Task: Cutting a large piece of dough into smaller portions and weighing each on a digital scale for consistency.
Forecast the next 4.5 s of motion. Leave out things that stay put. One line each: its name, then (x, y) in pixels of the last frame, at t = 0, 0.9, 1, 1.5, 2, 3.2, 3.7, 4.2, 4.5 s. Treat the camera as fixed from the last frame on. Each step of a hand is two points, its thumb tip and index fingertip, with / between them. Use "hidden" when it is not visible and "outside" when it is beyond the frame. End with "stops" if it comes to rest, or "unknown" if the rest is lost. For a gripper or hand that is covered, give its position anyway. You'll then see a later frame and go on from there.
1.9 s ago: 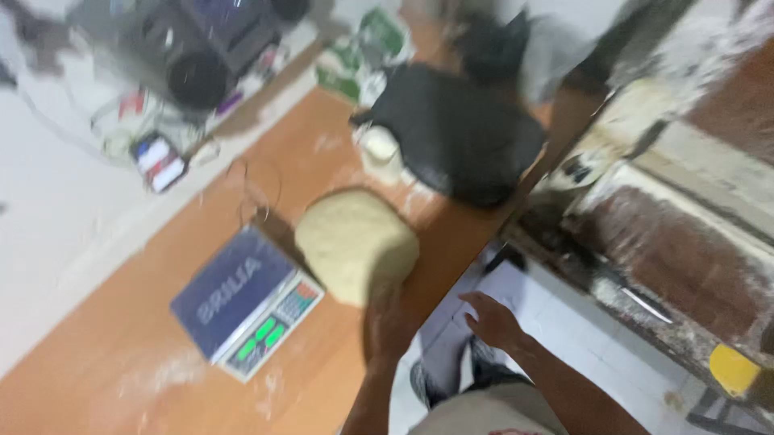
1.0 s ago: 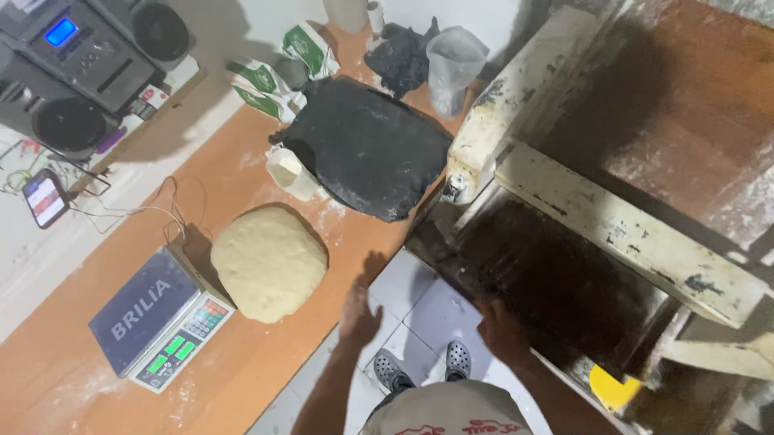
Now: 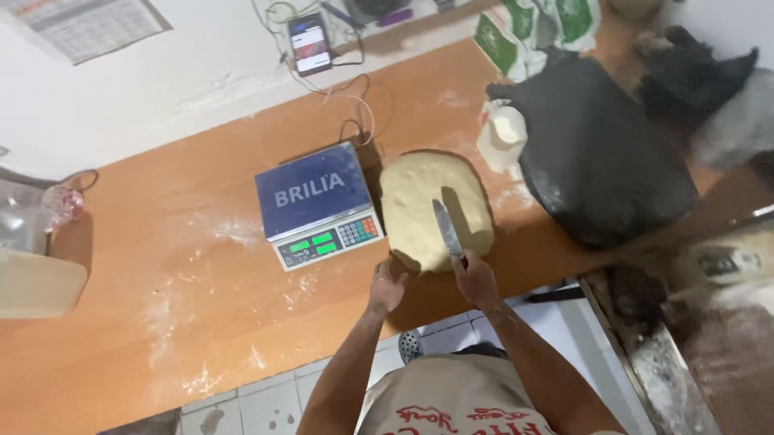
kitchen knife with black handle: (450, 234) (472, 186) (491, 170) (420, 184) (391, 180) (431, 236) (443, 242) (467, 262) (408, 198)
large mound of dough: (435, 211) (428, 199) (433, 206) (446, 210) (442, 215) (450, 212) (451, 208) (443, 205) (447, 202)
left hand: (409, 278)/(393, 260) (434, 220)/(433, 238) (421, 244)/(419, 259) (405, 217)/(376, 199) (397, 198)/(382, 192) (403, 216)/(387, 209) (407, 212)/(394, 206) (405, 211)/(402, 215) (406, 222)/(395, 216)
right hand: (456, 256)/(461, 254) (481, 223)/(482, 201) (494, 209)/(495, 193) (437, 217)/(439, 214) (413, 212)/(418, 204) (448, 261)/(454, 259) (465, 268)/(469, 273) (502, 300)/(502, 302) (429, 227)/(430, 224)

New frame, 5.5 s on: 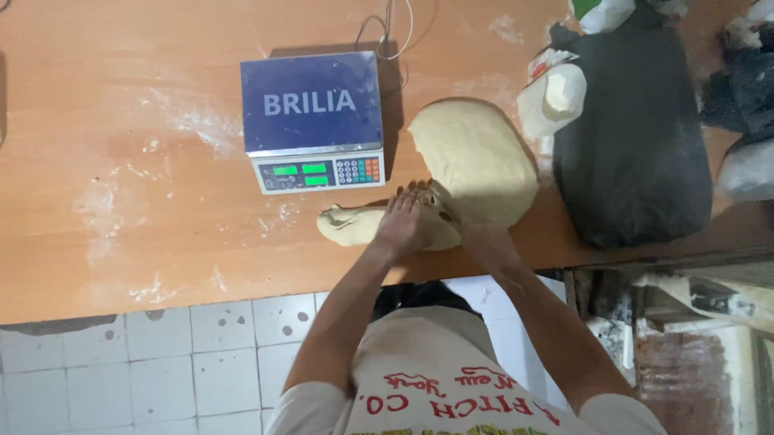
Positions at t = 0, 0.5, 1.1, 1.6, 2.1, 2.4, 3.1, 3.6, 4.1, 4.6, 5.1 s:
kitchen knife with black handle: (450, 216) (465, 252) (457, 245) (462, 261) (427, 236) (436, 232) (363, 228) (359, 225) (345, 253) (358, 217) (363, 218)
long strip of dough: (385, 226) (374, 230) (370, 236) (357, 234) (364, 231) (363, 230) (337, 238) stops
left hand: (417, 222)/(424, 201) (386, 215)/(356, 205) (424, 239)/(427, 221) (432, 212)/(408, 182) (339, 255)/(329, 221) (318, 257)/(312, 236) (306, 281)/(305, 236) (306, 276)/(303, 233) (310, 270)/(310, 237) (302, 275)/(295, 232) (299, 273)/(297, 236)
right hand: (478, 234)/(477, 237) (488, 280)/(490, 282) (471, 277)/(473, 273) (459, 281)/(465, 285) (436, 265)/(443, 257) (431, 255)/(442, 262) (356, 237)/(368, 240) (358, 237)/(364, 244) (344, 273)/(359, 277) (355, 229)/(361, 241) (361, 231)/(368, 239)

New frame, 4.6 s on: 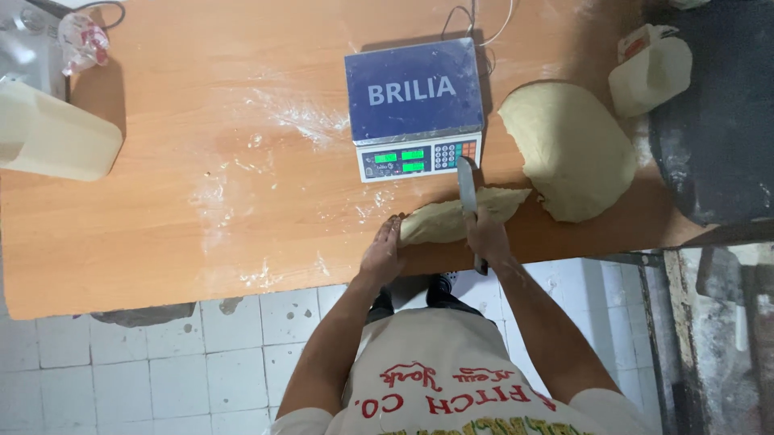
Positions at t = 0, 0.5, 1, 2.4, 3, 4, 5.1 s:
kitchen knife with black handle: (469, 203) (469, 206) (467, 211) (437, 240) (463, 237) (429, 232) (471, 239)
small lump of dough: hidden hidden hidden (389, 187) (402, 100) stops
left hand: (404, 262)/(398, 220) (400, 260)/(400, 224) (400, 262)/(399, 225) (398, 195)/(379, 176) (430, 248)/(431, 213) (407, 233)/(407, 223) (404, 118)/(387, 89)
right hand: (468, 214)/(469, 227) (470, 217)/(470, 226) (469, 221)/(471, 234) (438, 267)/(439, 255) (464, 254)/(473, 259) (433, 250)/(443, 247) (469, 259)/(477, 266)

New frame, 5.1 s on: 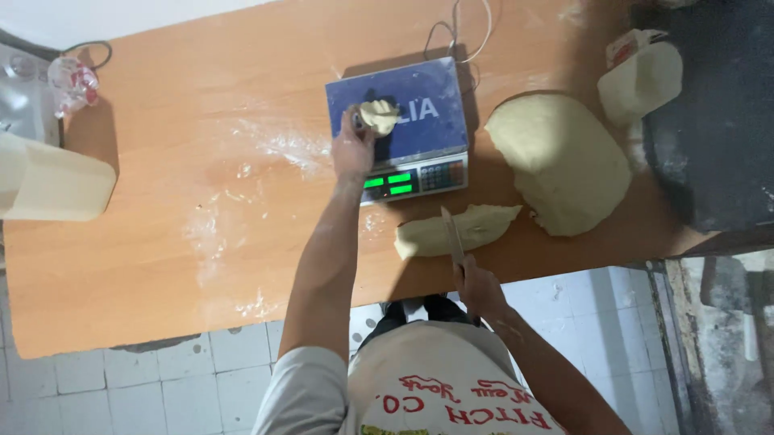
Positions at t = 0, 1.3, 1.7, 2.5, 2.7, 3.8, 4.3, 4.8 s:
kitchen knife with black handle: (456, 247) (431, 242) (419, 259) (432, 253) (442, 243) (434, 241) (428, 241) (428, 198)
left hand: (375, 131)/(355, 103) (402, 244)/(396, 228) (393, 253)/(394, 243) (365, 202)/(365, 199) (366, 130)/(358, 125) (401, 251)/(394, 232) (404, 242)/(399, 235) (377, 137)/(362, 123)
right hand: (455, 267)/(464, 272) (441, 271)/(445, 252) (435, 284)/(438, 265) (435, 275)/(446, 264) (444, 262)/(453, 256) (435, 259)/(450, 247) (427, 260)/(441, 253) (421, 211)/(429, 214)

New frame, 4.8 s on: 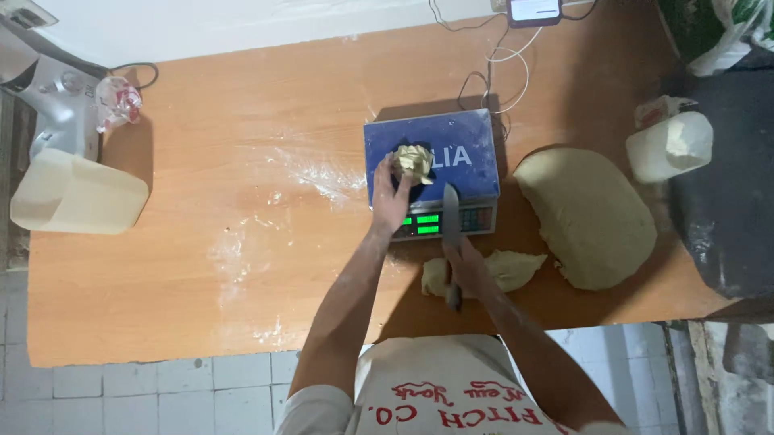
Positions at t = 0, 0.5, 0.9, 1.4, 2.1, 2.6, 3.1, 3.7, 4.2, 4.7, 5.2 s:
kitchen knife with black handle: (452, 234) (390, 229) (380, 262) (360, 255) (297, 228) (283, 203) (320, 194) (335, 245) (303, 203) (332, 226) (357, 251)
small lump of dough: (414, 164) (297, 185) (240, 219) (181, 191) (148, 202) stops
left hand: (411, 172)/(397, 157) (276, 186)/(293, 176) (272, 230)/(271, 210) (221, 210)/(206, 186) (241, 237)/(222, 220) (237, 241)/(222, 227) (241, 255)/(227, 238) (250, 263)/(235, 244) (255, 267)/(240, 246) (251, 271)/(234, 250) (252, 282)/(238, 256)
right hand: (445, 247)/(451, 250) (394, 251)/(396, 253) (379, 275)/(392, 261) (353, 269)/(372, 261) (322, 228)/(319, 224) (304, 212)/(310, 214) (327, 211)/(340, 215) (362, 231)/(368, 229) (317, 205)/(331, 203) (358, 223)/(365, 225) (379, 259)/(389, 257)

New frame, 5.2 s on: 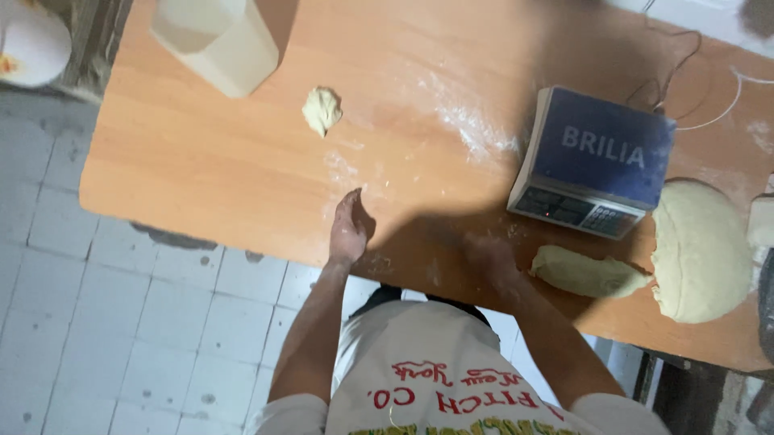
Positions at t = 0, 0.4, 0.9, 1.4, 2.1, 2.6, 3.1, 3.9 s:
kitchen knife with black handle: (447, 234) (404, 243) (400, 239) (440, 253) (486, 293) (441, 281) (404, 266) (364, 258)
left hand: (359, 229)/(357, 197) (344, 232)/(343, 214) (328, 276)/(329, 260) (327, 285)/(331, 268) (353, 264)/(362, 237) (350, 266)/(358, 238) (347, 265)/(355, 234) (352, 267)/(344, 245)
right hand: (471, 251)/(479, 253) (438, 259)/(438, 257) (411, 254)/(425, 254) (456, 273)/(454, 275) (470, 312)/(477, 314) (446, 302)/(450, 305) (412, 295)/(414, 294) (359, 277)/(363, 295)

